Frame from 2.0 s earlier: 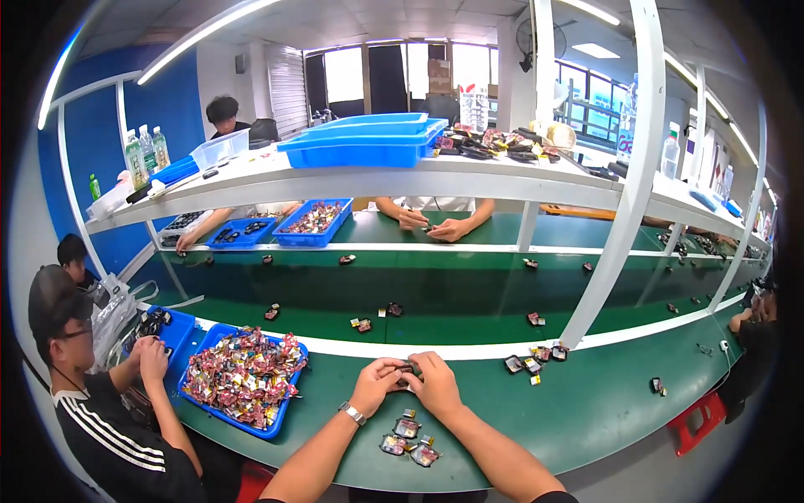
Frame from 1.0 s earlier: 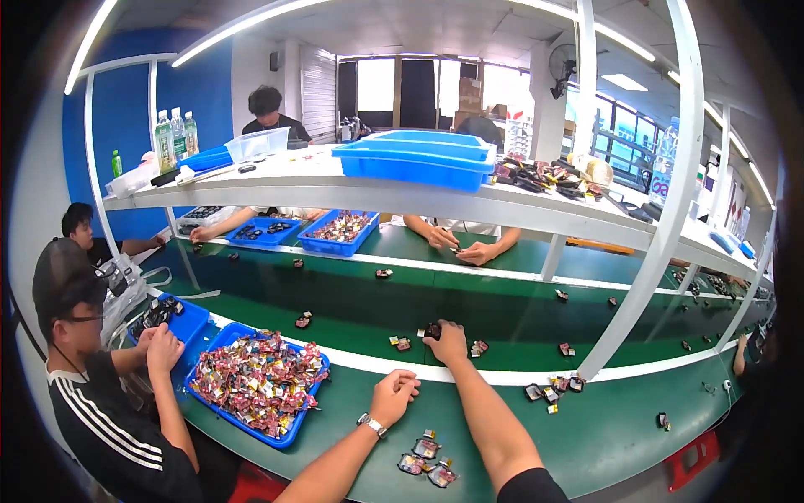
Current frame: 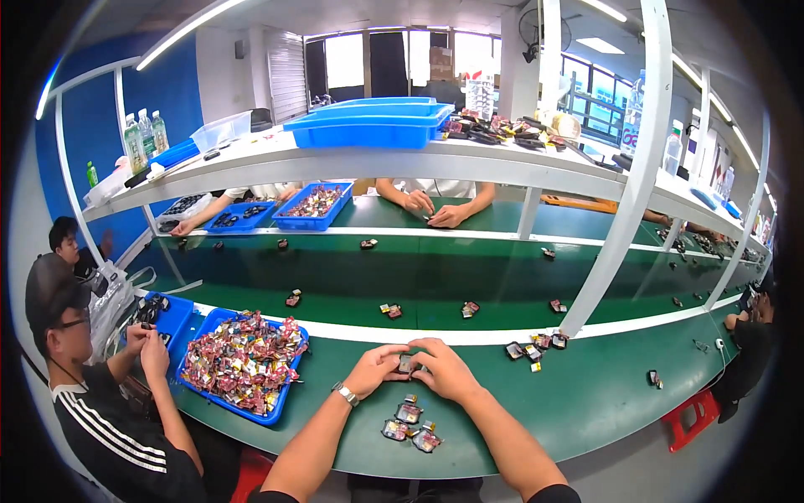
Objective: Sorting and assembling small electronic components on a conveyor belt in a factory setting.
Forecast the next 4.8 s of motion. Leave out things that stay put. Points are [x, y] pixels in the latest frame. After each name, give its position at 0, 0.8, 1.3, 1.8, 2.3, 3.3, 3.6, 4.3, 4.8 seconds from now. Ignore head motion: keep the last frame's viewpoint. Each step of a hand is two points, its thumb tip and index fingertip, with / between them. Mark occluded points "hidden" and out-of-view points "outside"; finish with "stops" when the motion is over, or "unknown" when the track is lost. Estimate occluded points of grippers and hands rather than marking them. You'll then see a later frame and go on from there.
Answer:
black casing with circuit board: [408, 363] [411, 365] [412, 362] [412, 359] [415, 356] [416, 356] [417, 357] [411, 308] [438, 313]
bunch of small black components: [535, 348] [535, 348] [535, 348] [535, 348] [535, 348] [535, 348] [535, 348] [526, 347] [505, 363]
left hand: [397, 358]/[407, 349] [400, 369]/[408, 355] [397, 363]/[404, 352] [396, 361]/[401, 351] [394, 361]/[398, 350] [395, 359]/[400, 348] [396, 359]/[401, 350] [392, 305]/[391, 300] [444, 314]/[441, 298]
right hand: [416, 376]/[411, 364] [409, 377]/[410, 371] [406, 370]/[403, 363] [402, 371]/[400, 363] [405, 369]/[400, 360] [405, 362]/[406, 356] [405, 361]/[407, 355] [510, 348]/[533, 330] [490, 373]/[501, 351]

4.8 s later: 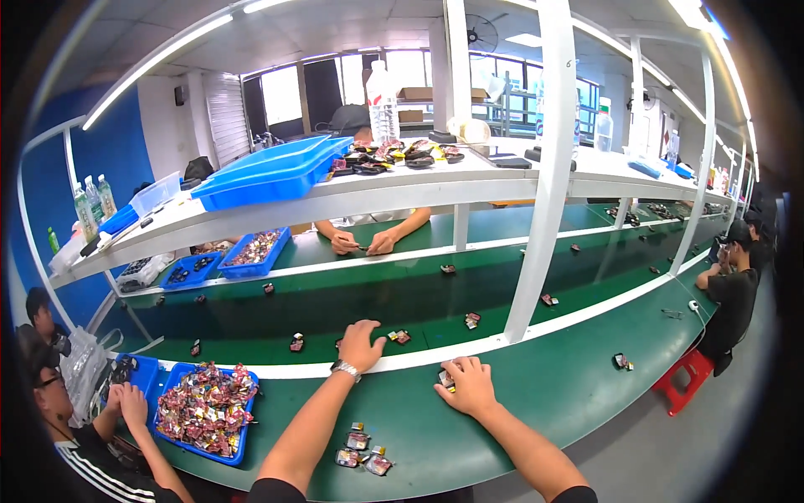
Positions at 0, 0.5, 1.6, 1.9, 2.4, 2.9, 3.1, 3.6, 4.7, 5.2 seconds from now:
black casing with circuit board: [401, 337] [405, 340] [341, 389] [344, 390] [345, 393] [341, 381] [344, 384] stops
bunch of small black components: [448, 379] [449, 375] [438, 100] [406, 114] [403, 151] hidden hidden hidden hidden hidden
left hand: [382, 340]/[377, 325] [406, 345]/[408, 332] [349, 397]/[347, 382] [352, 397]/[350, 380] [351, 399]/[351, 387] [347, 389]/[340, 367] [351, 393]/[341, 370] [338, 384]/[338, 376] [339, 390]/[342, 373] [344, 394]/[347, 376]
right hand: [437, 390]/[445, 367] [445, 379]/[452, 364] [422, 111]/[435, 102] [396, 123]/[407, 117] [376, 130]/[397, 128] [358, 380]/[364, 360] [348, 384]/[351, 371] [351, 384]/[349, 366] [348, 390]/[343, 384] [351, 391]/[351, 387]

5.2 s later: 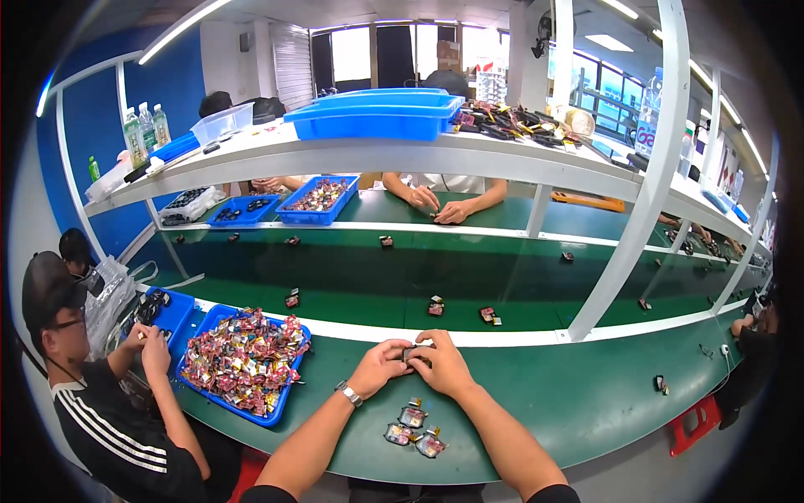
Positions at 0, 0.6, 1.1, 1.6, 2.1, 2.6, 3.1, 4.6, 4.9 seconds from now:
black casing with circuit board: [411, 355] [416, 356] [419, 359] [414, 356] [417, 350] [424, 348] [421, 337] [413, 336] [412, 339]

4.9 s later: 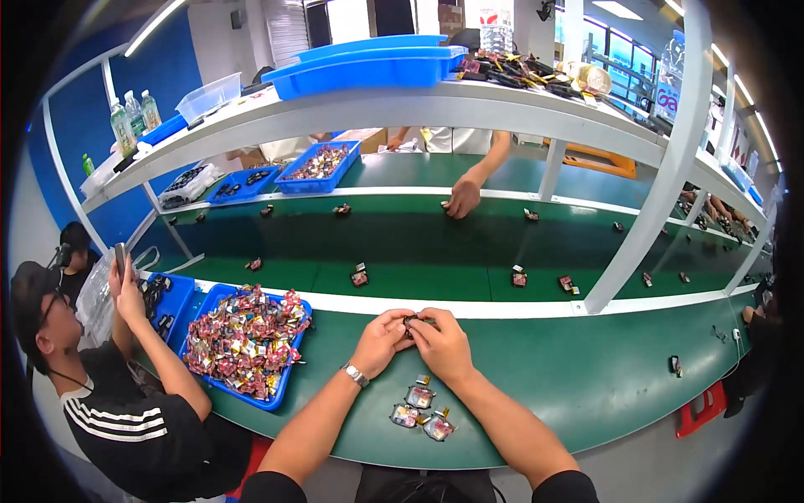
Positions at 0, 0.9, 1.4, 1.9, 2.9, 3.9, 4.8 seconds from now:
black casing with circuit board: [411, 326] [429, 331] [515, 292] stops
black casing with circuit board: [519, 277] [519, 277] [519, 277] [544, 278] [423, 344] [431, 342] [433, 337]
left hand: [405, 326]/[411, 313] [408, 323]/[410, 316] [404, 329]/[409, 318] [406, 323]/[411, 314] [417, 334]/[427, 322] [418, 340]/[425, 326] [412, 336]/[418, 324]
right hand: [416, 330]/[415, 322] [418, 325]/[418, 314] [494, 273]/[509, 263] [530, 283]/[546, 273] [434, 348]/[434, 340] [429, 347]/[427, 340] [420, 343]/[419, 334]

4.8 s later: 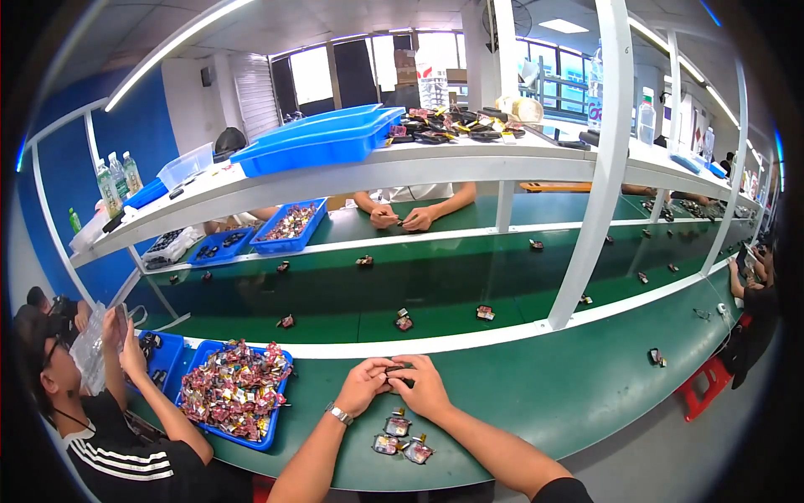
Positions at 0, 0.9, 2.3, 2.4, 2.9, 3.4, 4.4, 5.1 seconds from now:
black casing with circuit board: [397, 371] [393, 371] [390, 374] [391, 373] [393, 373] [413, 329] [440, 322] [440, 322]
black casing with circuit board: [403, 321] [403, 321] [403, 321] [403, 321] [403, 321] [403, 321] [398, 346] [386, 369]
left hand: [386, 375]/[390, 364] [385, 375]/[389, 364] [387, 372]/[391, 362] [387, 372]/[393, 362] [389, 370]/[391, 364] [389, 367]/[392, 363] [344, 357]/[334, 369] [382, 361]/[393, 354]
right hand: [394, 380]/[391, 373] [394, 381]/[390, 371] [395, 375]/[396, 369] [397, 374]/[399, 370] [398, 373]/[397, 365] [421, 325]/[424, 319] [389, 359]/[402, 332] [399, 375]/[391, 351]

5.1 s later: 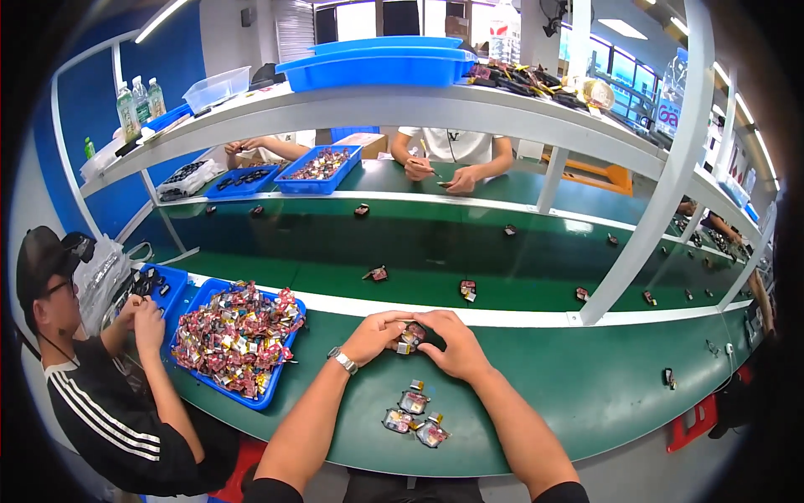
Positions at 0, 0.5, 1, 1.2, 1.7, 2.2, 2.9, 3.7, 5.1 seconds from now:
black casing with circuit board: [410, 336] [422, 334] [427, 334] [425, 334] [431, 338] [433, 338] [431, 335] stops
left hand: [404, 326]/[417, 321] [412, 327]/[420, 316] [414, 331]/[421, 321] [410, 330]/[418, 319] [415, 343]/[422, 324] [412, 336]/[419, 323] [415, 336]/[418, 330] [411, 333]/[419, 323] [406, 332]/[413, 322]
right hand: [421, 345]/[419, 317] [428, 336]/[424, 324] [429, 340]/[425, 331] [429, 341]/[426, 333] [428, 341]/[427, 336] [425, 343]/[425, 336] [426, 337]/[423, 332] [424, 343]/[422, 336] [420, 340]/[416, 332]

